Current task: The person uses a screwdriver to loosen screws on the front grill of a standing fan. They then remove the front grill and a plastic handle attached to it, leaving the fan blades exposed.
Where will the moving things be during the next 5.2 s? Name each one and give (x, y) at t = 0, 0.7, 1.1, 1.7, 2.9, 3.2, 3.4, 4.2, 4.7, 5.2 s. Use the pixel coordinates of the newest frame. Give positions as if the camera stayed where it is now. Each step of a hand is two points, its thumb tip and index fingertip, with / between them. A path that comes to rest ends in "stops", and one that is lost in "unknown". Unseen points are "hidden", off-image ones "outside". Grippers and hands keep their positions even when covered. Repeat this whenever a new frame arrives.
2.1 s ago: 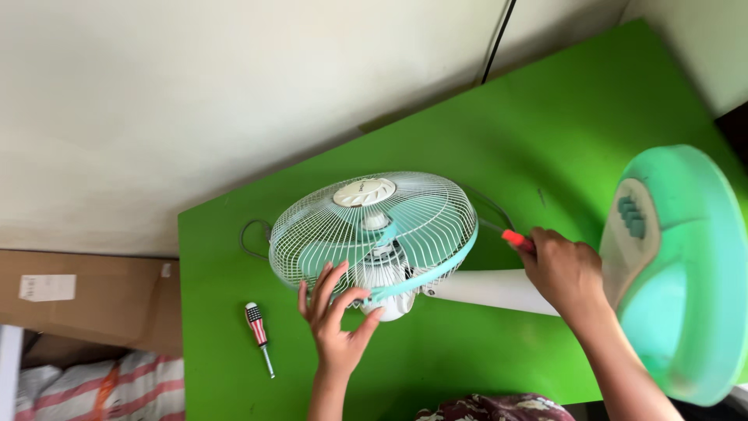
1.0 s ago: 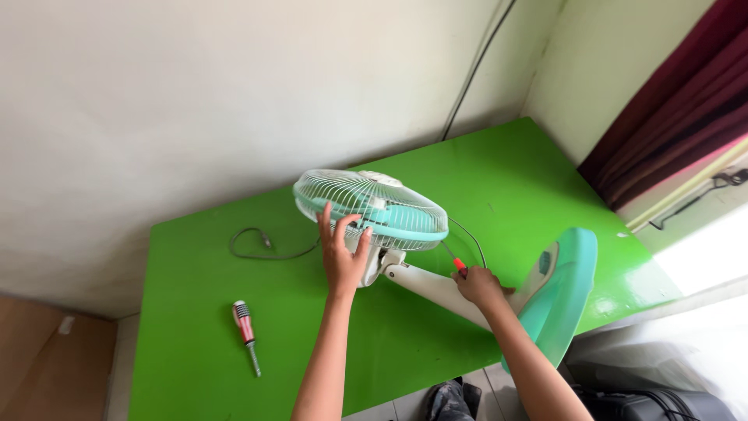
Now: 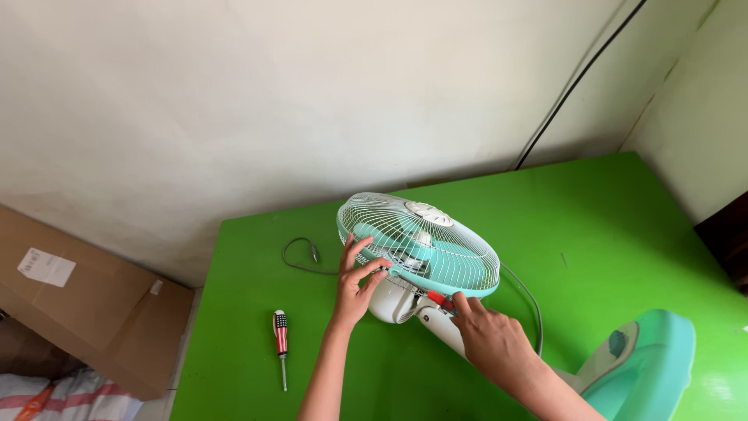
teal and white electric fan: (442, 295) (458, 279) (454, 277) (456, 276) (462, 276) (464, 275) (463, 275) (457, 273) (459, 272) (441, 271)
screwdriver with red and dark blue handle: (436, 297) (438, 292) (432, 289) (434, 285) (436, 279) (433, 280) (433, 278) (430, 279) (424, 281) (415, 273)
left hand: (385, 273)/(388, 266) (388, 277)/(384, 258) (387, 274)/(383, 255) (385, 272)/(378, 249) (381, 262)/(369, 251) (380, 259)/(380, 248) (379, 260)/(380, 249) (380, 261)/(381, 251) (372, 253)/(374, 250) (375, 254)/(374, 241)
right hand: (460, 320)/(463, 307) (455, 308)/(467, 297) (463, 310)/(454, 289) (447, 304)/(461, 291) (457, 298)/(467, 288) (453, 307)/(461, 283) (448, 299)/(464, 290) (449, 300)/(457, 286) (442, 297)/(451, 290) (427, 293)/(440, 287)

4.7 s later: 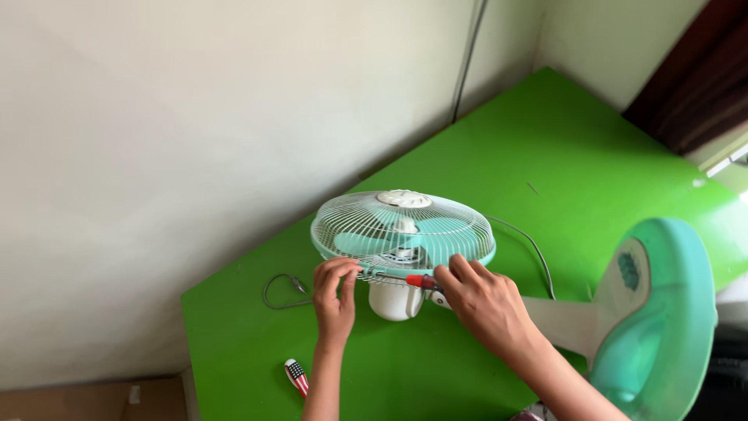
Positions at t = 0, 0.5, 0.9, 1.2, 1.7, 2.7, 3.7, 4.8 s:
teal and white electric fan: (450, 257) (432, 262) (428, 254) (415, 254) (413, 249) (430, 257) (424, 271) (413, 276)
screwdriver with red and dark blue handle: (418, 281) (406, 275) (403, 269) (399, 259) (401, 253) (412, 266) (404, 287) (399, 287)
left hand: (353, 270)/(354, 267) (356, 270)/(351, 257) (367, 263)/(358, 251) (365, 257)/(344, 242) (363, 256)/(344, 240) (370, 256)/(354, 247) (359, 271)/(354, 257) (353, 273)/(349, 258)
right hand: (443, 291)/(450, 279) (426, 291)/(437, 280) (433, 286)/(420, 264) (425, 274)/(424, 259) (422, 261)/(415, 244) (431, 284)/(434, 260) (428, 309)/(429, 285) (428, 310)/(427, 288)

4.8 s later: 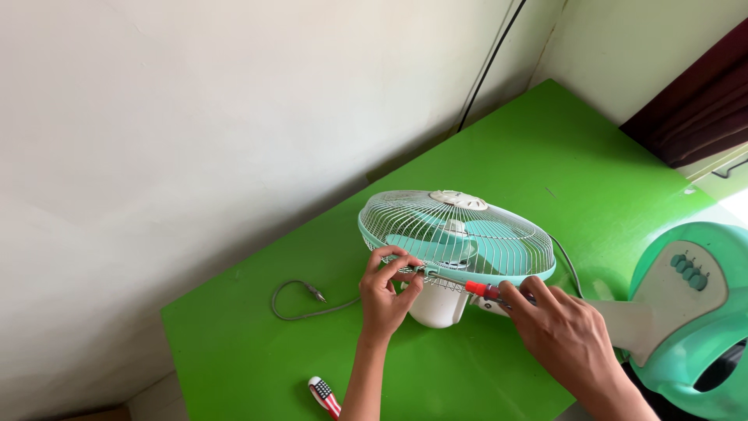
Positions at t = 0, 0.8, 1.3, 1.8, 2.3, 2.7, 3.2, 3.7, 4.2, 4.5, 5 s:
teal and white electric fan: (497, 275) (516, 272) (523, 267) (525, 264) (528, 264) (525, 264) stops
screwdriver with red and dark blue handle: (477, 288) (487, 290) (504, 290) (519, 299) (524, 300) (529, 292) (523, 290) (519, 289) (521, 287) (512, 290) (516, 291)
left hand: (420, 275)/(418, 258) (420, 281)/(425, 268) (431, 285)/(437, 272) (457, 296)/(466, 284) (467, 294)/(473, 285) (467, 294)/(472, 286) (467, 295)/(477, 286) (462, 298)/(474, 287) (462, 301)/(473, 288) (456, 303)/(467, 289) (447, 298)/(458, 287)
right hand: (516, 310)/(510, 287) (517, 308)/(522, 290) (523, 312)/(531, 286) (545, 319)/(543, 288) (546, 316)/(547, 294) (551, 302)/(555, 285) (546, 301)/(551, 283) (541, 301)/(542, 280) (542, 301)/(541, 274) (552, 300)/(543, 281) (542, 304)/(550, 287)

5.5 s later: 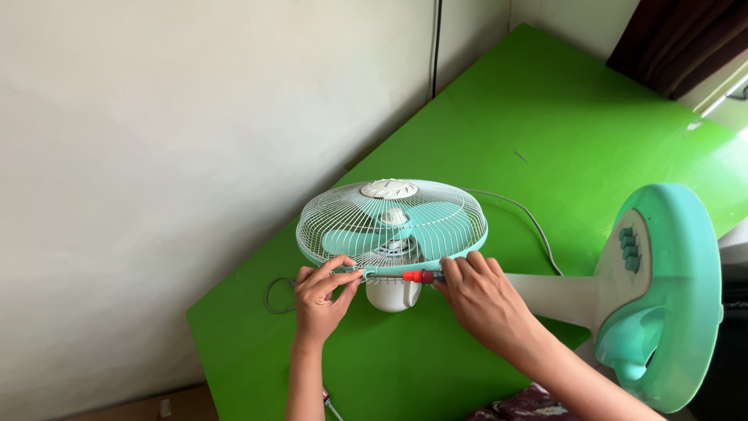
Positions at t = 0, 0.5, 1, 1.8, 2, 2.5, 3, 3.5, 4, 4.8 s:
teal and white electric fan: (446, 250) (444, 253) (443, 281) (470, 304) (463, 323) (419, 333) (390, 293) (389, 265) (402, 245) (436, 225)
screwdriver with red and dark blue handle: (414, 276) (409, 277) (538, 262) (633, 195) (617, 213) (503, 302) (415, 262) (338, 188) (316, 171) (383, 123)
left hand: (358, 279)/(359, 271) (362, 277)/(358, 269) (392, 307)/(359, 287) (690, 381)/(666, 299) (642, 397)/(640, 332) (470, 407)/(511, 385) (363, 411)/(371, 385) (360, 292)/(339, 283) (398, 220)/(343, 229) (452, 220)/(388, 196)
right hand: (438, 291)/(446, 268) (447, 285)/(437, 270) (567, 277)/(562, 256) (641, 226)/(640, 213) (620, 242)/(621, 236) (514, 330)/(517, 316) (430, 281)/(435, 269) (350, 199)/(349, 185) (328, 181)/(328, 170) (393, 136)/(402, 130)

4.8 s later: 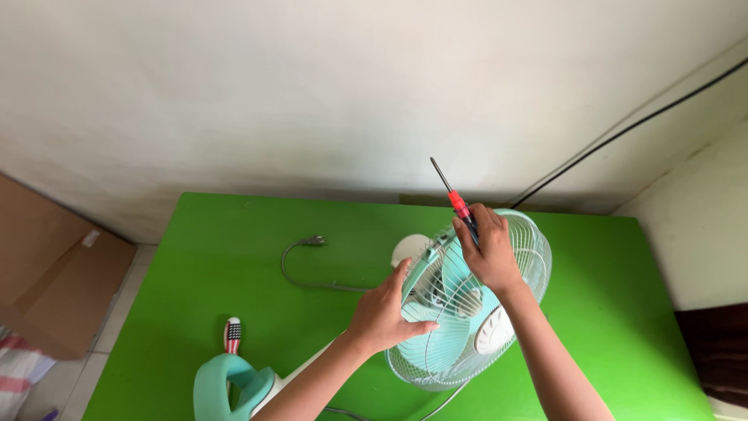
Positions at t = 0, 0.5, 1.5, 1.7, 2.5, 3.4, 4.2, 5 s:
teal and white electric fan: (421, 322) (435, 357) (418, 341) (418, 336) (420, 328) (422, 332) (411, 300) (405, 298)
screwdriver with red and dark blue handle: (458, 203) (506, 243) (422, 290) (419, 294) (422, 286) (426, 284) stops
left hand: (435, 328)/(404, 258) (449, 360)/(429, 279) (399, 309)/(392, 299) (399, 313)/(392, 292) (401, 308)/(391, 292) (407, 306)/(398, 284) (410, 305)/(404, 299) (416, 309)/(410, 292)
right hand: (456, 222)/(466, 223) (501, 255)/(488, 259) (496, 268)/(484, 251) (495, 270)/(481, 253) (486, 265)/(480, 249) (486, 262)/(480, 247) (495, 261)/(494, 251) (482, 260)/(489, 252)

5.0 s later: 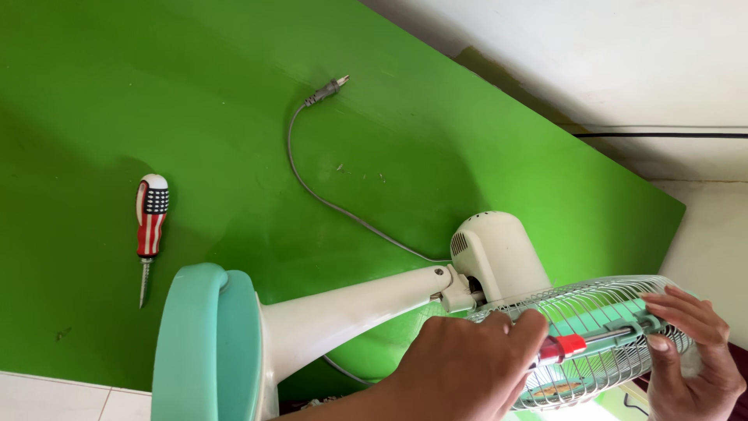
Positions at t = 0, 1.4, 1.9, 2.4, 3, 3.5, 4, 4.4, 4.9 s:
teal and white electric fan: (458, 295) (493, 380) (500, 388) (512, 386) (505, 391) (518, 389) (525, 388) (527, 383) (526, 380)
screwdriver with red and dark blue handle: (568, 346) (554, 328) (547, 327) (552, 335) (555, 346) (544, 325) (552, 337) (556, 343) (569, 352)
left hand: (520, 369)/(514, 333) (547, 325)/(502, 335) (545, 347)/(500, 342) (557, 356)/(521, 344) (556, 353)/(509, 349) (534, 345)/(505, 335) (552, 361)/(504, 350) (561, 371)/(507, 349) (579, 386)/(524, 354)
right hand: (647, 328)/(655, 314) (637, 315)/(655, 296) (643, 319)/(657, 302) (644, 320)/(660, 306) (635, 324)/(662, 321) (633, 323)/(654, 315) (633, 322)/(652, 311) (627, 321)/(648, 309) (635, 321)/(655, 309)

